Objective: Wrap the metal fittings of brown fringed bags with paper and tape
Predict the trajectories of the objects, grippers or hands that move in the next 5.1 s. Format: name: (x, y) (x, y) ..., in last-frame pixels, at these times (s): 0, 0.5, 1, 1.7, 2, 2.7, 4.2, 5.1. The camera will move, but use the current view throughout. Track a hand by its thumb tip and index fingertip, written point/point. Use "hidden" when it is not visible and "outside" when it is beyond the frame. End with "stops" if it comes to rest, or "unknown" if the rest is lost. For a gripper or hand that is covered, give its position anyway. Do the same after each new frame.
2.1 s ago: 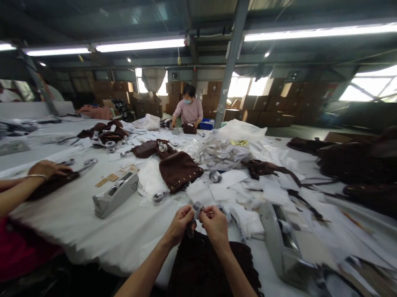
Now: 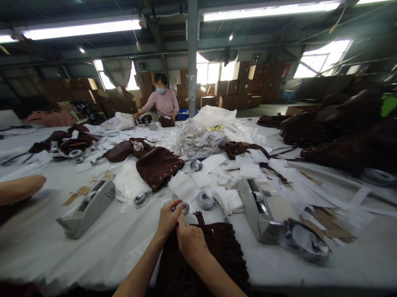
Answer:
brown fringed bag: (203, 257) (188, 256) (190, 258) (188, 256) (189, 255) (196, 251) (193, 269) (195, 274)
white wrapping paper sheet: hidden hidden hidden hidden hidden (187, 190) (199, 243) (195, 244)
left hand: (184, 204)/(183, 201) (182, 198)/(178, 186) (196, 227)/(201, 227) (195, 226)/(196, 237) (190, 234)/(195, 233) (162, 199)/(162, 193) (192, 252)/(193, 233) (194, 243)/(192, 241)
right hand: (184, 226)/(181, 213) (200, 208)/(198, 202) (199, 232)/(187, 226) (190, 222)/(193, 235) (188, 223)/(190, 224) (198, 223)/(197, 229) (197, 223)/(201, 232) (200, 236)/(200, 231)

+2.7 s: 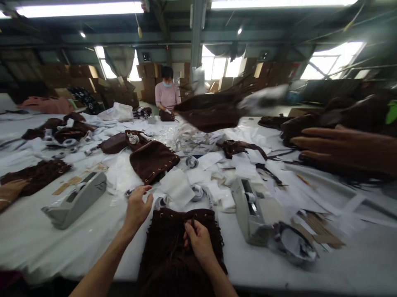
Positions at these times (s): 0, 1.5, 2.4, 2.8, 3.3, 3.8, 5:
brown fringed bag: (181, 249) (177, 267) (178, 272) (176, 272) (177, 267) (177, 269) (170, 267)
white wrapping paper sheet: (178, 186) (185, 241) (181, 241) (187, 243) (184, 238) (179, 244) (173, 244)
left hand: (152, 195)/(153, 188) (176, 250)/(180, 231) (179, 241)/(178, 239) (185, 236)/(185, 233) (184, 233)/(186, 239) (179, 233)/(179, 233) (171, 255)/(174, 235)
right hand: (185, 221)/(185, 226) (184, 221)/(188, 231) (186, 234)/(188, 229) (198, 239)/(206, 230) (183, 250)/(182, 244) (183, 236)/(187, 248) (172, 231)/(181, 242)

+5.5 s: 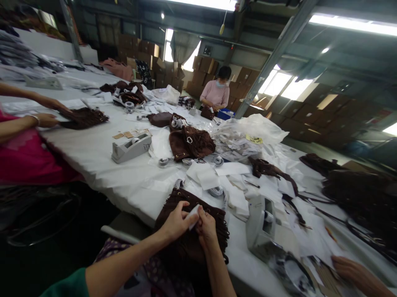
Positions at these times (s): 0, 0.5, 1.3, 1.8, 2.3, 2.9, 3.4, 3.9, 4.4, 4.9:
left hand: (196, 212)/(196, 208) (201, 213)/(196, 221) (198, 214)/(193, 219) (198, 222)/(195, 229) (198, 223)/(194, 231) (199, 223)/(195, 231) (199, 224)/(197, 226) (195, 225)/(198, 224) (196, 221)/(195, 224) (195, 215)/(195, 223)
right hand: (199, 204)/(202, 219) (203, 208)/(203, 222) (199, 210)/(199, 219) (244, 224)/(238, 226) unknown

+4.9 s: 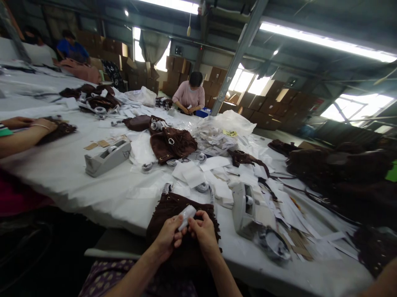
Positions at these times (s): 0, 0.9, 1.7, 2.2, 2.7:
brown fringed bag: (181, 231) (180, 231) (190, 159) (195, 122) (179, 126)

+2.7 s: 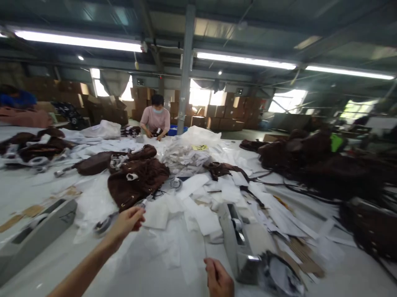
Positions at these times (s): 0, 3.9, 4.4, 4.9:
left hand: (148, 207)/(146, 212) (182, 234)/(174, 219) (144, 236)/(151, 226) outside

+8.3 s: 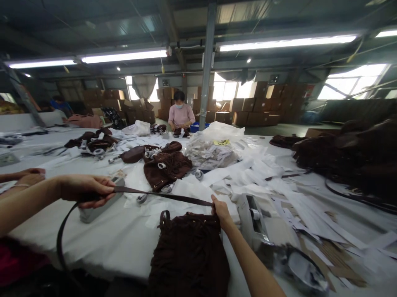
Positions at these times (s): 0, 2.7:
brown fringed bag: (189, 256) (188, 282)
left hand: (118, 190)/(110, 198) (218, 235)/(212, 252)
right hand: (213, 194)/(216, 208) (234, 294)/(235, 244)

